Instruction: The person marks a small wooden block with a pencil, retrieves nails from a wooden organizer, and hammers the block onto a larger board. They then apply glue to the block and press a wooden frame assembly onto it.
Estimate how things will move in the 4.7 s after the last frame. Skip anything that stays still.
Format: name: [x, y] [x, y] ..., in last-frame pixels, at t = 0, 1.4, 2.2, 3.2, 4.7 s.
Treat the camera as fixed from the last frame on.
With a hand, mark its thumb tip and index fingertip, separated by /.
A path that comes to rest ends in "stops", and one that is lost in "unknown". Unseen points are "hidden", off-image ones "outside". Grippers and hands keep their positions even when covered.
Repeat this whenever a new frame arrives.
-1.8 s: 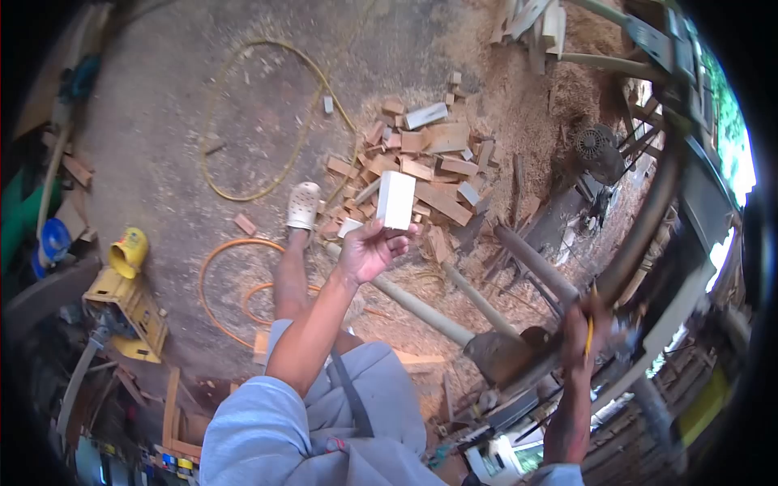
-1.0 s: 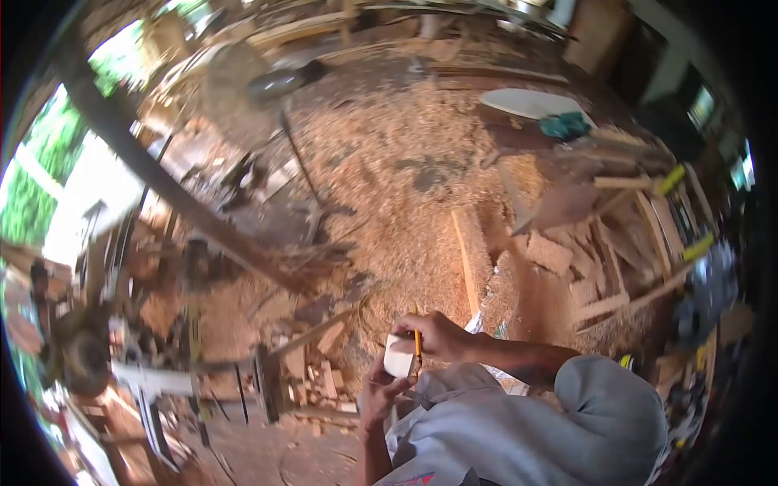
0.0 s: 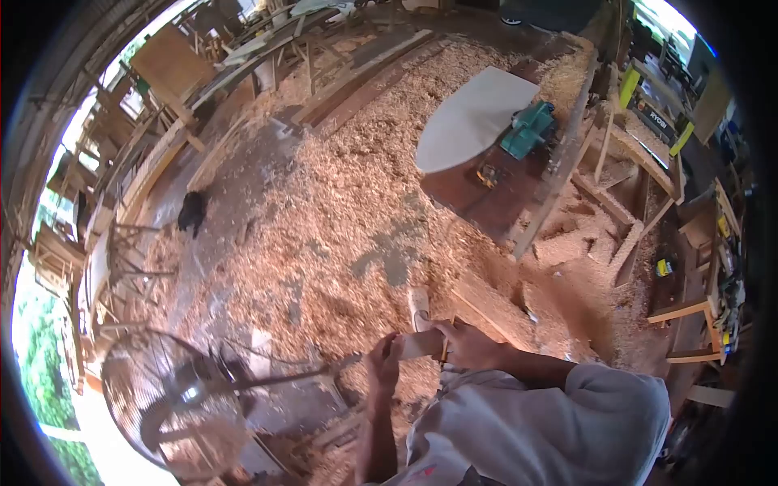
yellow pencil: [445, 349] [497, 116] [491, 112] [483, 113] [485, 109]
narrow pale wooden block: [421, 345] [491, 111] [490, 108] stops
left hand: [400, 336]/[398, 331] [434, 105]/[436, 107] [477, 108]/[488, 99] [485, 103]/[491, 101] [486, 102]/[490, 98]
right hand: [438, 355]/[437, 323] [500, 116]/[503, 109] [494, 116]/[502, 112] [476, 113]/[494, 109] [480, 110]/[497, 106]

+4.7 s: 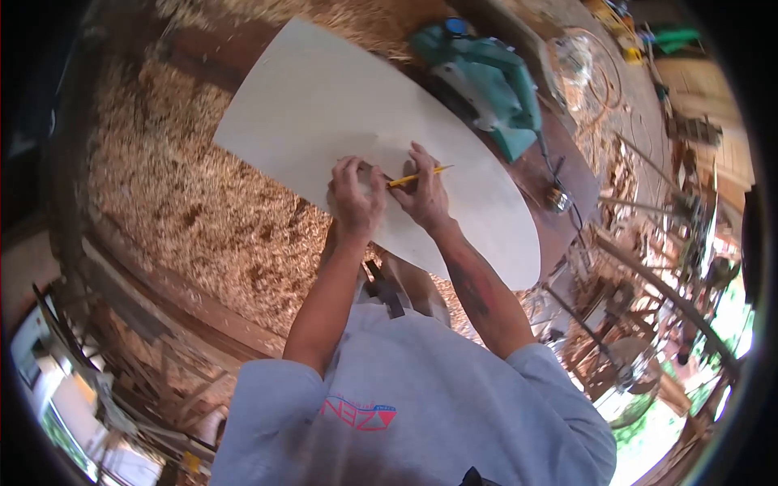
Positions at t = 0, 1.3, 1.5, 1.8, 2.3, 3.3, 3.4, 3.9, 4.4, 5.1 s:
yellow pencil: [416, 177] [541, 399] [556, 377] [595, 319] [642, 259] hidden hidden hidden [617, 157] [640, 167]
narrow pale wooden block: [389, 165] [543, 385] [559, 361] [594, 303] [638, 246] [648, 182] [649, 186] [629, 185] [621, 172] [621, 172]
square pale wooden block: hidden hidden hidden hidden [622, 147] [622, 147] [622, 147] [622, 147] [623, 151] [645, 157]
left hand: [376, 167]/[361, 156] [373, 158]/[363, 145] [378, 172]/[367, 159] [428, 194]/[415, 181] [545, 219]/[532, 210] [662, 157]/[650, 146] [662, 154]/[653, 141] [647, 139]/[640, 122] [646, 134]/[641, 123] [639, 128]/[634, 119]
right hand: [396, 182]/[413, 148] [547, 392]/[544, 390] [566, 371]/[559, 367] [599, 316]/[596, 312] [644, 256]/[641, 254] [657, 179]/[651, 183] [657, 183]/[652, 185] [640, 187]/[632, 185] [616, 151]/[617, 157] [640, 159]/[638, 166]

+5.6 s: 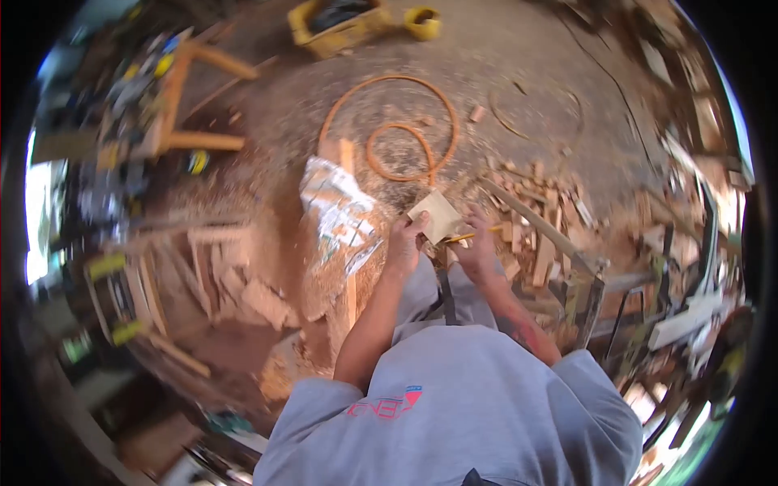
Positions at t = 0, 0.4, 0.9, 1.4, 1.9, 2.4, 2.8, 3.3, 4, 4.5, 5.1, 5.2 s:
yellow pencil: [468, 236] [422, 328] [353, 424] [356, 460] [324, 467] [308, 478] [293, 480] [259, 456] [241, 433] stops
square pale wooden block: [434, 216] [398, 345] [350, 438] [355, 473] [322, 477] [309, 485] [287, 481] [253, 455] [234, 433] stops
left hand: [426, 211]/[430, 204] [394, 342]/[392, 328] [358, 441]/[356, 432] [365, 475]/[364, 470] [330, 479]/[329, 475] outside/[316, 484] [293, 482]/[292, 479] [263, 458]/[260, 455] [237, 432]/[232, 429] stops
right hand: [457, 237]/[465, 218] [411, 328]/[410, 314] [348, 428]/[349, 423] [358, 464]/[351, 460] [324, 470]/[322, 467] [309, 481]/[307, 477] [292, 482]/[288, 476] [261, 458]/[254, 452] [243, 433]/[233, 428] stops

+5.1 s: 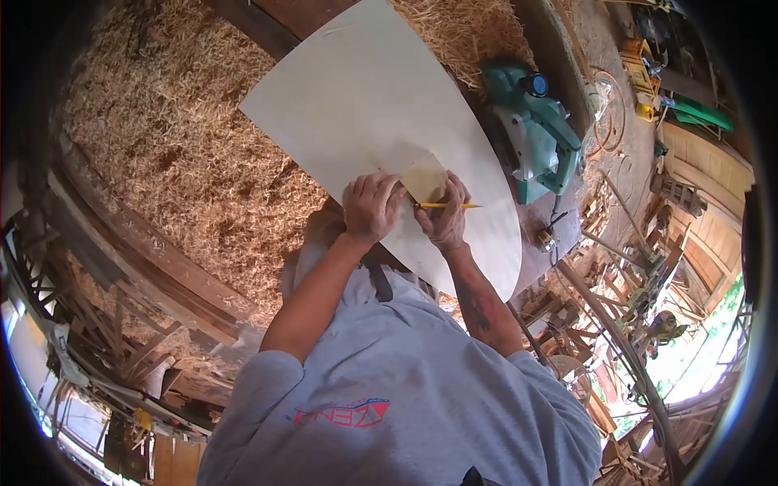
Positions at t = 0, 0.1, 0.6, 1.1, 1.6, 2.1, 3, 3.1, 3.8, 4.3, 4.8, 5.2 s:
yellow pencil: [445, 205] [445, 206] [447, 204] [445, 204] [445, 204] [445, 205] [463, 211] [463, 220] [465, 198] [460, 203] [453, 209] [453, 209]
left hand: [400, 189]/[399, 173] [400, 189]/[398, 174] [402, 187]/[400, 173] [400, 188]/[398, 174] [399, 187]/[397, 175] [401, 187]/[396, 175] [397, 176]/[393, 165] [395, 171]/[391, 159] [410, 178]/[409, 149] [408, 178]/[399, 144] [411, 188]/[398, 157] [419, 188]/[396, 158]
right hand: [416, 205]/[449, 175] [415, 204]/[449, 175] [416, 204]/[452, 175] [418, 204]/[452, 176] [417, 205]/[451, 176] [415, 205]/[449, 177] [428, 210]/[467, 193] [437, 217]/[469, 203] [440, 193]/[463, 182] [433, 199]/[461, 185] [419, 205]/[449, 189] [416, 207]/[449, 190]

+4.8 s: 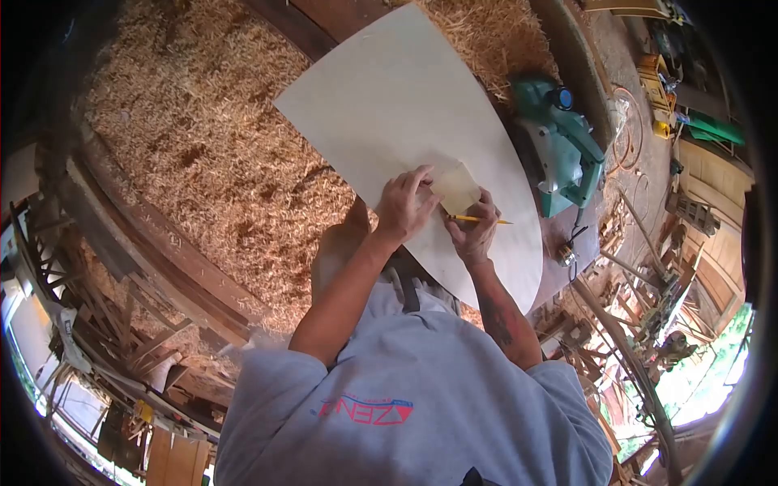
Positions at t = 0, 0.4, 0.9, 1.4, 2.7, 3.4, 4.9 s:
yellow pencil: [479, 219] [479, 219] [540, 279] [498, 243] [497, 247] [483, 250] [477, 217]
square pale wooden block: [455, 190] [456, 189] [459, 228] [448, 220] [450, 223] [465, 211] [456, 187]
left hand: [440, 196]/[429, 164] [448, 196]/[427, 164] [449, 226]/[459, 219] [450, 219]/[453, 211] [449, 217]/[453, 211] [465, 216]/[457, 205] [443, 192]/[438, 196]
right hand: [445, 214]/[476, 199] [442, 215]/[476, 199] [553, 265]/[524, 267] [479, 240]/[475, 231] [477, 238]/[476, 231] [458, 235]/[485, 214] [449, 210]/[475, 189]

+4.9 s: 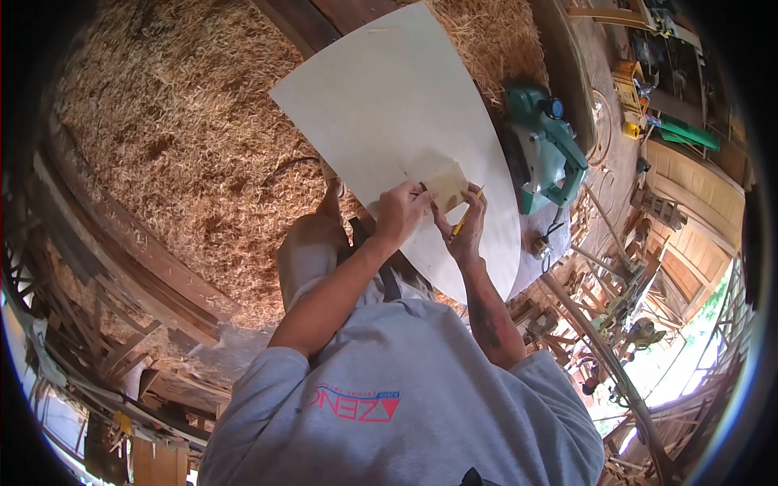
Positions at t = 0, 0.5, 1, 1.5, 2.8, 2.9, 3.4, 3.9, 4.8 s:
yellow pencil: [466, 215] [464, 217] [470, 229] [463, 276] [448, 229] [446, 230] [453, 233] [451, 234] [449, 241]
left hand: [434, 190]/[427, 194] [433, 190]/[426, 192] [434, 192]/[426, 196] [428, 192]/[415, 168] [413, 181]/[454, 156] stops
right hand: [437, 207]/[465, 188] [437, 205]/[464, 187] [440, 215]/[479, 197] [447, 266]/[472, 254] [445, 207]/[466, 207] [444, 208]/[465, 208] [449, 208]/[458, 208] [450, 209]/[458, 209] [452, 215]/[460, 212]

